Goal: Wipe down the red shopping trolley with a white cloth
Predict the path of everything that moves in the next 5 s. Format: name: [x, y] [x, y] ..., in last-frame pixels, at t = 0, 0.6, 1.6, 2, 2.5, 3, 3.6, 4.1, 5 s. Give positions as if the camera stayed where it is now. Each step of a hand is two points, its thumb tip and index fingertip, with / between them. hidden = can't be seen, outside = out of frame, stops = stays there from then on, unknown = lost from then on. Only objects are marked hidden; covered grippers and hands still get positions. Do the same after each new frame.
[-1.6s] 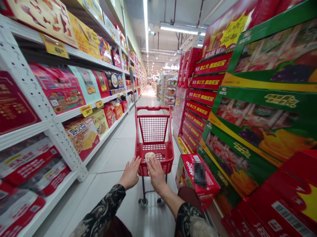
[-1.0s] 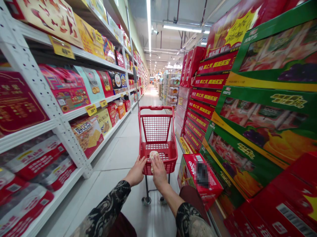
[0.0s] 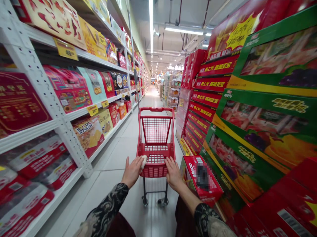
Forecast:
white cloth: [144, 161] [147, 156] [152, 158] [146, 158] [159, 158] [166, 143] [164, 151] [166, 154] [167, 161]
left hand: [139, 167]/[145, 159] [141, 160]/[145, 152] [148, 166]/[154, 157] [144, 165]/[148, 156] [157, 164]/[156, 153] [145, 168]/[145, 158] [140, 166]/[142, 155] [144, 169]/[144, 156] [144, 174]/[146, 159]
right hand: [171, 173]/[165, 160] [168, 172]/[162, 160] [167, 170]/[161, 158] [169, 169]/[164, 157] [159, 164]/[160, 154] [168, 148]/[166, 142] [165, 154]/[162, 149] [170, 161]/[165, 153] [169, 163]/[168, 154]

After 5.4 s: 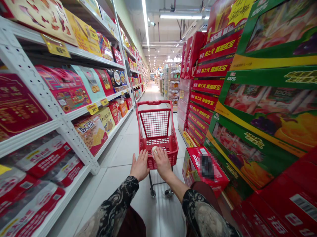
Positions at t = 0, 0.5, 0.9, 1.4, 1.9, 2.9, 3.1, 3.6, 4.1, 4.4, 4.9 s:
red shopping trolley: [157, 140] [157, 140] [156, 138] [151, 138] [150, 139] [154, 140] stops
white cloth: [155, 151] [171, 148] [173, 146] [175, 141] [167, 147] [175, 142] [166, 146] [171, 147] [165, 161] [154, 161] [169, 151]
left hand: [147, 167]/[148, 152] [145, 166]/[147, 152] [150, 167]/[153, 153] [149, 166]/[153, 153] [148, 165]/[152, 155] [145, 163]/[148, 156] [147, 162]/[149, 155] [143, 164]/[149, 154] [140, 164]/[149, 153] [137, 166]/[147, 151] [156, 163]/[162, 149]
right hand: [157, 158]/[153, 152] [173, 155]/[169, 148] [173, 151]/[169, 145] [175, 148]/[172, 142] [167, 149]/[165, 148] [177, 148]/[172, 144] [167, 155]/[162, 148] [175, 157]/[169, 149] [170, 173]/[163, 164] [158, 173]/[151, 168] [172, 165]/[167, 157]

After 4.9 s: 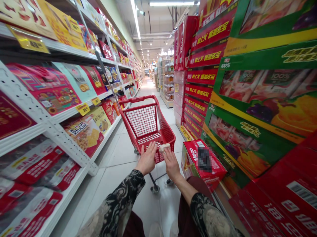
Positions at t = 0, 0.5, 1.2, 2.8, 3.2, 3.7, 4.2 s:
white cloth: [164, 147] [172, 142] [175, 139] [163, 162] [166, 157] [169, 149] [168, 145]
left hand: [151, 160]/[156, 145] [156, 159]/[162, 146] [162, 158]/[169, 145] unknown
right hand: [168, 160]/[162, 153] [175, 156]/[170, 148] [177, 149]/[173, 141] [166, 171]/[162, 153] [173, 160]/[167, 148] [175, 160]/[168, 151] [173, 154]/[169, 143]

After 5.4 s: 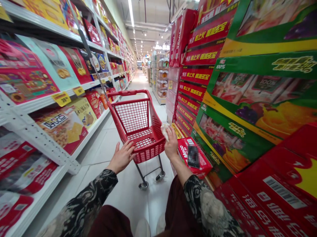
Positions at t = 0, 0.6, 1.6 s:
white cloth: [165, 130] [147, 141] [163, 139]
left hand: [134, 153]/[136, 147] [137, 151]/[136, 152] [146, 148]/[147, 145]
right hand: [167, 140]/[164, 131] [150, 151]/[144, 143] [168, 147]/[161, 140]

